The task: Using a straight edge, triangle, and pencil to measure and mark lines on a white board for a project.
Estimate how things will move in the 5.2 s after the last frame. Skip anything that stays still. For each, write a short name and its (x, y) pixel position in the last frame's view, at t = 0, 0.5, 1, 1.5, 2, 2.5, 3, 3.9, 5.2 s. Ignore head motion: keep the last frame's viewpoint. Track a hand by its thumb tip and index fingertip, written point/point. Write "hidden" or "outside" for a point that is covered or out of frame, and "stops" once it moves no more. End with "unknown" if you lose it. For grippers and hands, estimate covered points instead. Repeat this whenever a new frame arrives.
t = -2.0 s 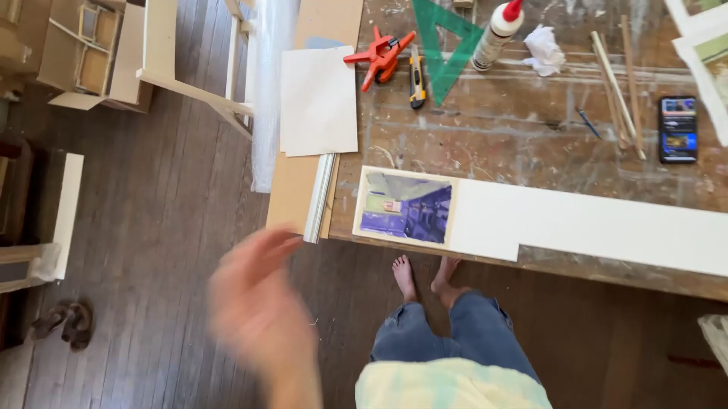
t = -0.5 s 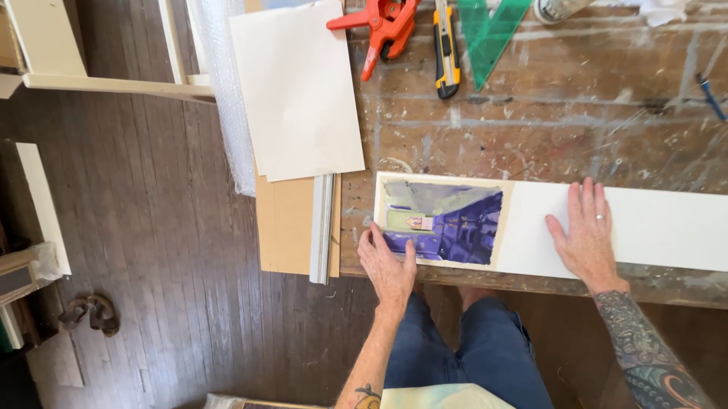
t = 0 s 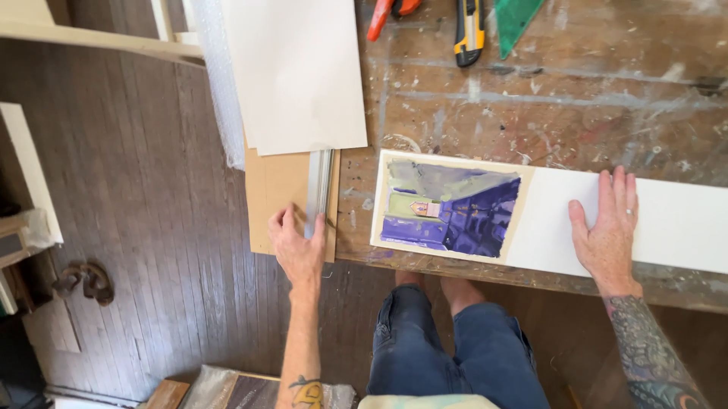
metal straight edge: (318, 185) (315, 191) (340, 261) (421, 245) (461, 238) (465, 187) stops
left hand: (322, 215)/(294, 205) (322, 224)/(299, 219) (356, 318)/(346, 315) (475, 308)/(458, 293) (384, 228)/(362, 216) (370, 182)/(345, 169) (374, 176)/(346, 163) stops
right hand: (575, 204)/(606, 172) (564, 207)/(600, 172) (570, 213)/(604, 178) (501, 329)/(487, 277) (551, 274)/(538, 237) (541, 209)/(541, 181) (538, 203)/(542, 175) stops

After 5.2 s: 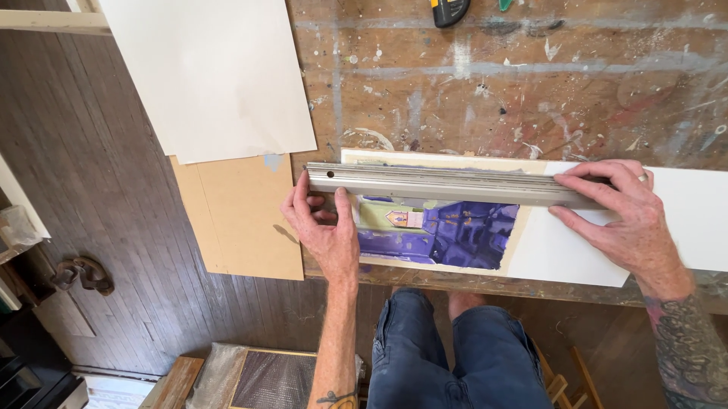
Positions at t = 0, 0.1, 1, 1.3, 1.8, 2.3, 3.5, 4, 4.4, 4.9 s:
left hand: (339, 190)/(307, 174) (339, 190)/(306, 173) (399, 199)/(365, 181) stops

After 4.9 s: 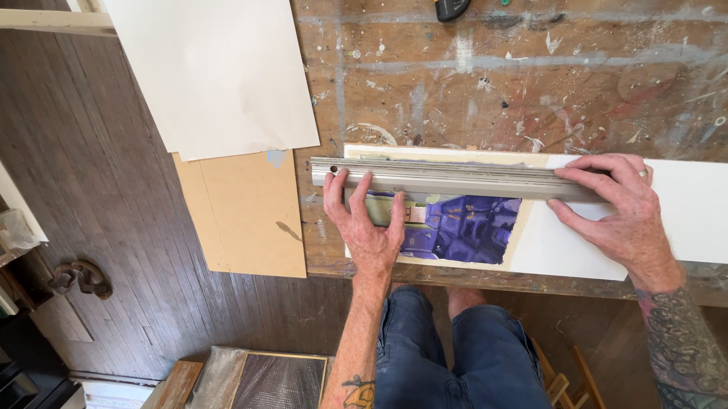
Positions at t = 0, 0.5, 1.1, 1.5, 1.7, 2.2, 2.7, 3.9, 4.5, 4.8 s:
metal straight edge: (461, 180) (460, 180) (446, 278) (456, 268) (455, 230) (458, 186) stops
left hand: (398, 193)/(370, 176) (359, 189)/(314, 170) (331, 288)/(299, 270) (346, 281)/(322, 260) (348, 241)/(332, 221) (346, 191)/(327, 169) stops
right hand: (553, 199)/(560, 172) (554, 206)/(564, 162) (538, 297)/(546, 262) (547, 286)/(558, 254) (555, 257)/(570, 217) (555, 208)/(569, 173) stops

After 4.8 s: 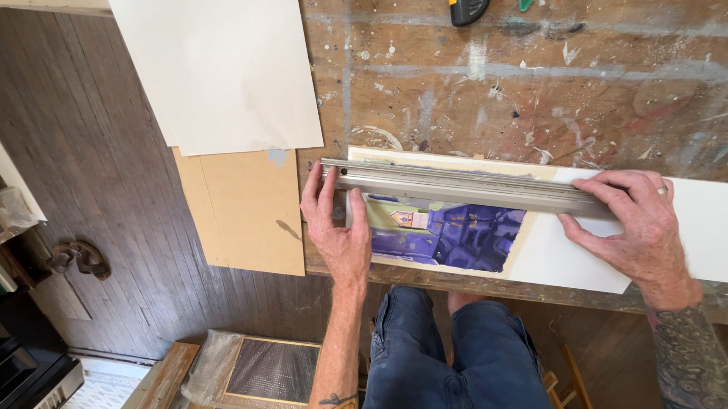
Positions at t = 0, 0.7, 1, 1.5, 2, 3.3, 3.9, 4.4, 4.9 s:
right hand: (563, 214)/(579, 181) (563, 213)/(580, 181) (563, 212)/(579, 181) (563, 214)/(576, 177) (580, 222)/(594, 190) (570, 215)/(583, 181) stops

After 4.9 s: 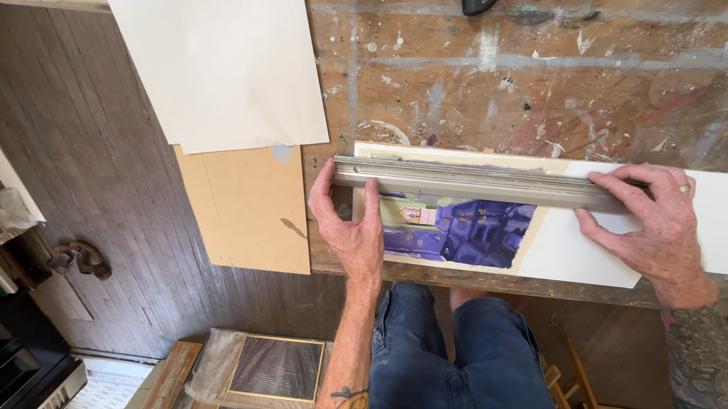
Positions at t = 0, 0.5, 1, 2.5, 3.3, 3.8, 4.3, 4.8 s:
metal straight edge: (485, 184) (485, 183) (484, 184) (486, 184) (485, 185) (503, 183) (510, 173) (497, 176)
left hand: (369, 183)/(329, 165) (367, 183)/(336, 165) (371, 181)/(339, 165) (376, 182)/(356, 168) (494, 195)/(398, 171) (508, 197)/(402, 168) (516, 177)/(404, 160) (515, 176)/(402, 162)
right hand: (581, 209)/(595, 175) (581, 207)/(597, 175) (581, 207)/(596, 174) (580, 208)/(594, 174) (588, 209)/(601, 177) (625, 205)/(637, 170) outside outside

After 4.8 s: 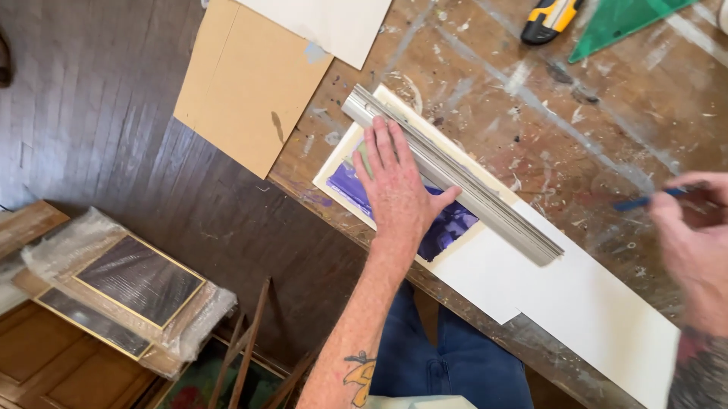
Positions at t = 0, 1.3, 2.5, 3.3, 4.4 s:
metal straight edge: (452, 176) (436, 163) (433, 159) (439, 164) (448, 170)
blue pencil: (653, 199) (411, 111) (411, 113) (423, 116) (528, 198)
right hand: (664, 198)/(669, 184) (424, 116)/(421, 109) (423, 124)/(419, 123) (433, 131)/(428, 125) (540, 216)/(535, 204)

